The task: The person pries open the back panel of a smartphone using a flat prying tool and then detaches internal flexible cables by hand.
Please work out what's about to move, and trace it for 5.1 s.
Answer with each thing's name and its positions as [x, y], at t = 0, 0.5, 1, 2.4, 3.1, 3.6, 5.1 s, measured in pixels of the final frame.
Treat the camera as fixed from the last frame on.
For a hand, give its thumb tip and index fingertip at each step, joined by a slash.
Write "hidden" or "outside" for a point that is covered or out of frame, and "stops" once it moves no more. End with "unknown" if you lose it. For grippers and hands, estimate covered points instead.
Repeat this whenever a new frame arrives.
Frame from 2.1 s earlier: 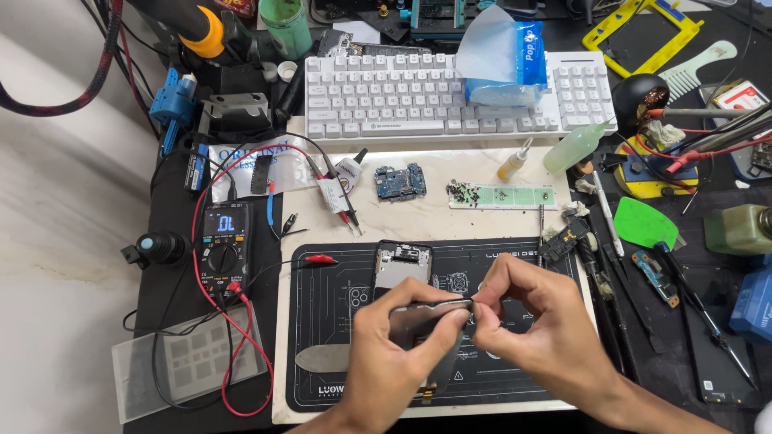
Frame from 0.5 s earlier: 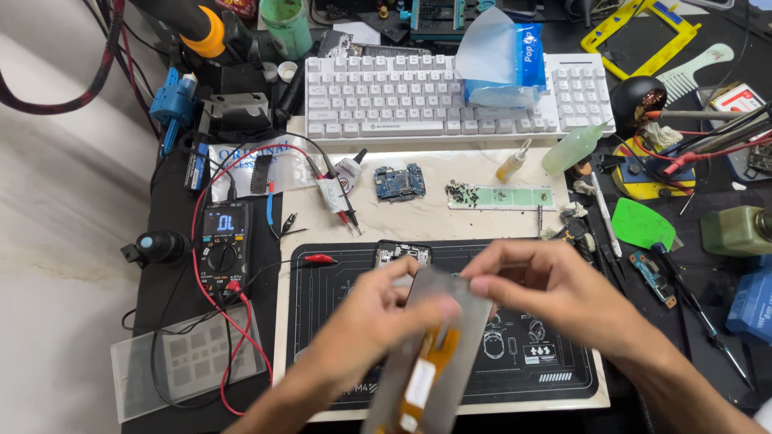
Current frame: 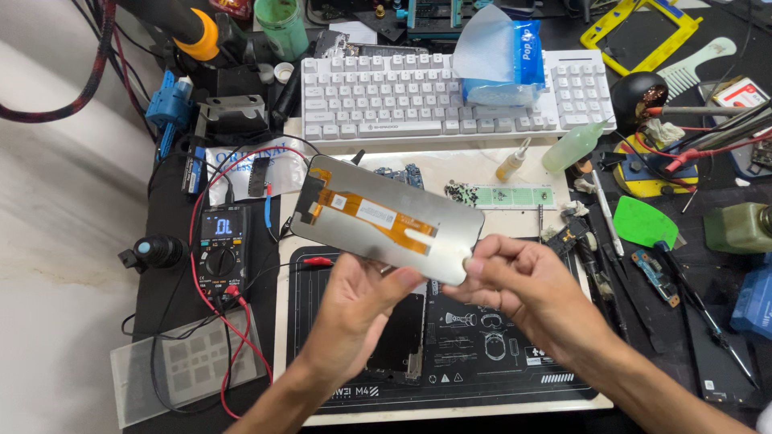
phone display panel with orange flex cable: [387, 221] [359, 239] [374, 299] [362, 262] [376, 312] [404, 335] [383, 266]
left hand: [399, 274]/[412, 233] [402, 272]/[403, 252] [422, 308]/[406, 271] [396, 287]/[351, 213] [430, 319]/[389, 252] [447, 334]/[415, 276] [419, 296]/[379, 218]
right hand: [475, 261]/[468, 267] [465, 279]/[451, 285] [461, 285]/[451, 286] [474, 292]/[460, 289] [477, 290]/[482, 290] [481, 302]/[499, 295] [491, 276]/[484, 284]

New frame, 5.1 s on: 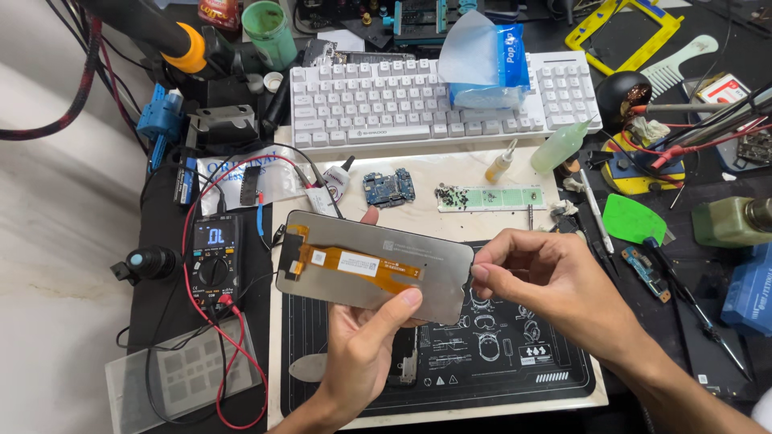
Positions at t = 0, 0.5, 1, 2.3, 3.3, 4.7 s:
phone display panel with orange flex cable: [374, 268] [385, 305] [396, 320] [374, 262] [396, 334] [397, 251]
left hand: [409, 296]/[369, 220] [430, 321]/[392, 256] [440, 333]/[415, 268] [401, 290]/[372, 221] [442, 345]/[417, 286] [419, 284]/[399, 227]
right hand: [481, 274]/[474, 283] [483, 287]/[494, 284] [490, 292]/[508, 284] [489, 275]/[475, 263] [492, 292]/[513, 286] [466, 304]/[459, 309]

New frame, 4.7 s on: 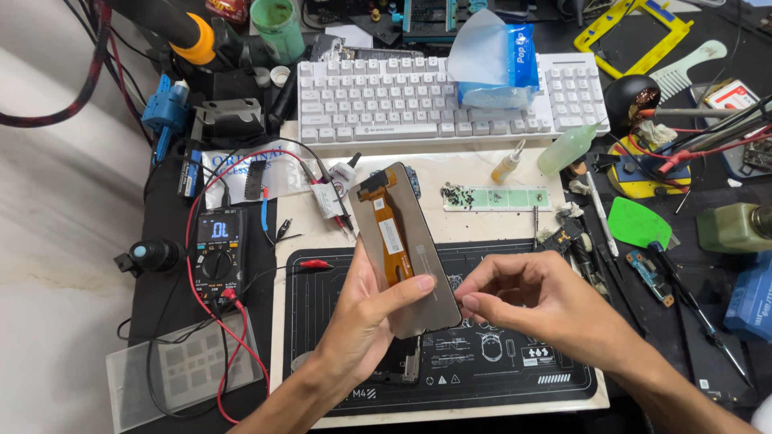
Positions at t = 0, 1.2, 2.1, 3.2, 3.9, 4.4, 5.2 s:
phone display panel with orange flex cable: [404, 250] [399, 261] [381, 256] [401, 261] [401, 264] [398, 260] [404, 266]
left hand: [426, 283]/[406, 226] [437, 294]/[392, 250] [419, 295]/[372, 229] [438, 300]/[405, 253] [435, 302]/[400, 243] [432, 297]/[393, 239] [442, 306]/[406, 260]
right hand: [473, 304]/[465, 309] [453, 309]/[472, 300] [458, 313]/[497, 300] [458, 320]/[473, 308] [506, 289]/[517, 288] [463, 315]/[463, 307] [466, 317]/[487, 301]

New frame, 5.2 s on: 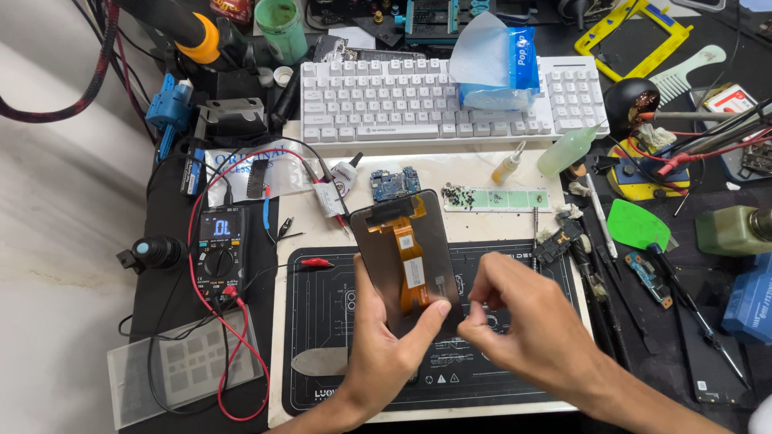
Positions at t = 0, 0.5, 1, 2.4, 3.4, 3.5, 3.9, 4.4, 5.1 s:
phone display panel with orange flex cable: [405, 265] [408, 268] [403, 265] [397, 261] [419, 265] [421, 265] [411, 268] [420, 280] [428, 285]
left hand: [443, 305]/[408, 259] [435, 309]/[406, 238] [436, 305]/[398, 244] [432, 300]/[396, 247] [447, 312]/[409, 255] [446, 311]/[406, 249] [438, 310]/[410, 238] [437, 322]/[425, 248] [449, 326]/[429, 256]
right hand: [467, 316]/[488, 301] [463, 310]/[495, 307] [467, 318]/[466, 307] [475, 305]/[462, 283] [463, 322]/[476, 304] [458, 325]/[475, 307] [511, 303]/[523, 287] [492, 285]/[489, 267] [482, 301]/[477, 299]

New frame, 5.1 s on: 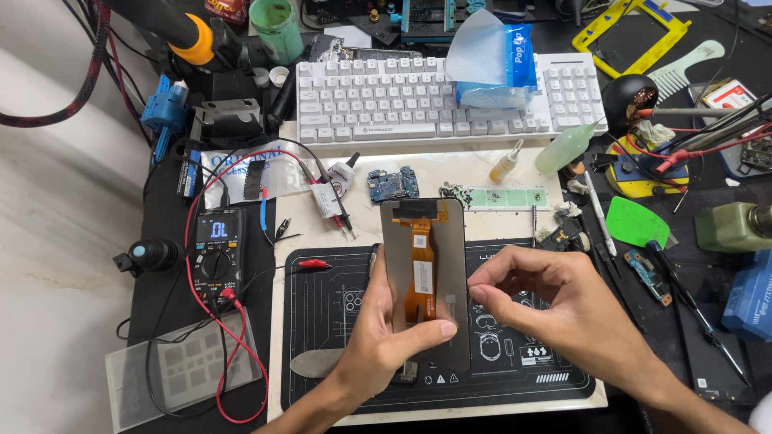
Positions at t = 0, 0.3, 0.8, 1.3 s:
phone display panel with orange flex cable: [426, 283] [430, 270] [430, 265] [345, 218]
left hand: [447, 324]/[426, 254] [454, 320]/[428, 266] [443, 308]/[423, 252] [356, 249]/[338, 187]
right hand: [479, 298]/[475, 297] [477, 299]/[483, 295] [485, 294]/[506, 279] [465, 268]/[461, 251]

